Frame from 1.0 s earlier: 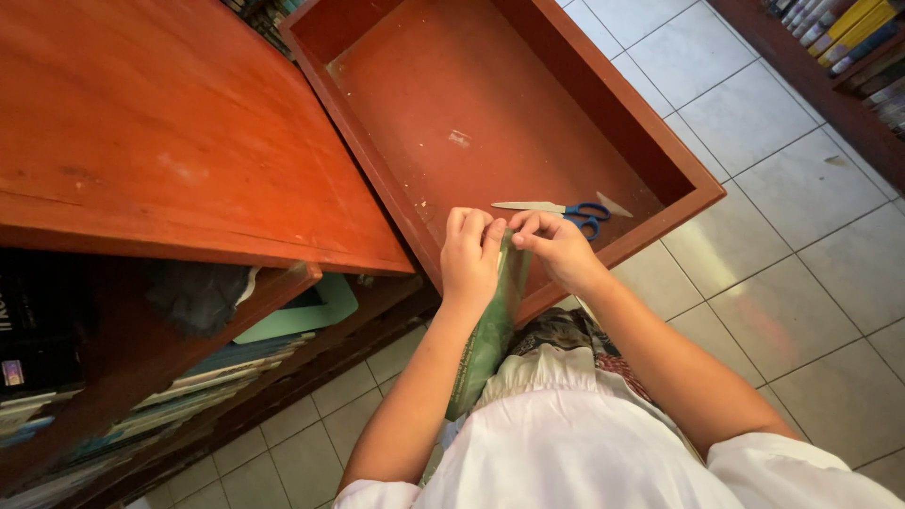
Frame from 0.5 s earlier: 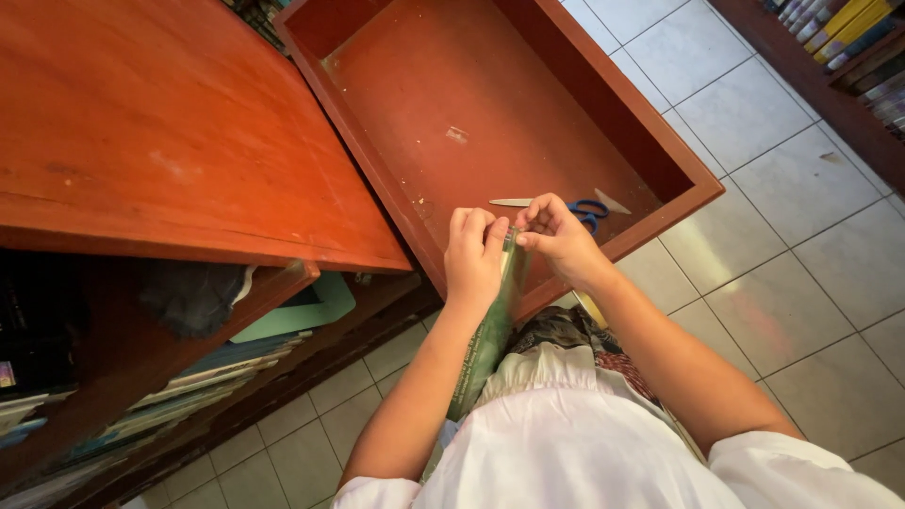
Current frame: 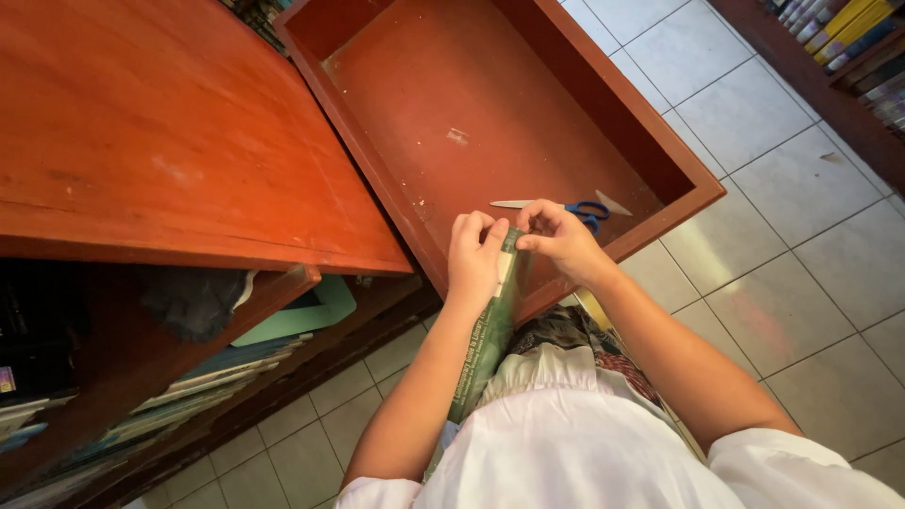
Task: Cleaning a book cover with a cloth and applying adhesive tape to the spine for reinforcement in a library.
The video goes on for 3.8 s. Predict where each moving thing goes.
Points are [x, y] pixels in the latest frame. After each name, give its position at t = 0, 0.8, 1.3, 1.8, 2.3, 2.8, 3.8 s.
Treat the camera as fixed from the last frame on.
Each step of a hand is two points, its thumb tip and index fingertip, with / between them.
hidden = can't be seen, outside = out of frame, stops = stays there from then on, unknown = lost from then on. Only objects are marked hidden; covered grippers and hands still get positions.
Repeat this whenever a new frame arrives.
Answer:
green book: [489, 328] [487, 322] [486, 322] [484, 325] [483, 307] [480, 290] outside
left hand: [503, 220]/[494, 234] [508, 218]/[505, 224] [520, 228]/[510, 223] [512, 222]/[509, 224] [483, 275]/[501, 256] [430, 350]/[427, 331] outside
right hand: [512, 243]/[522, 223] [524, 233]/[530, 229] [521, 235]/[530, 231] [518, 239]/[529, 229] [522, 260]/[508, 217] [524, 215]/[519, 203] outside/[359, 496]

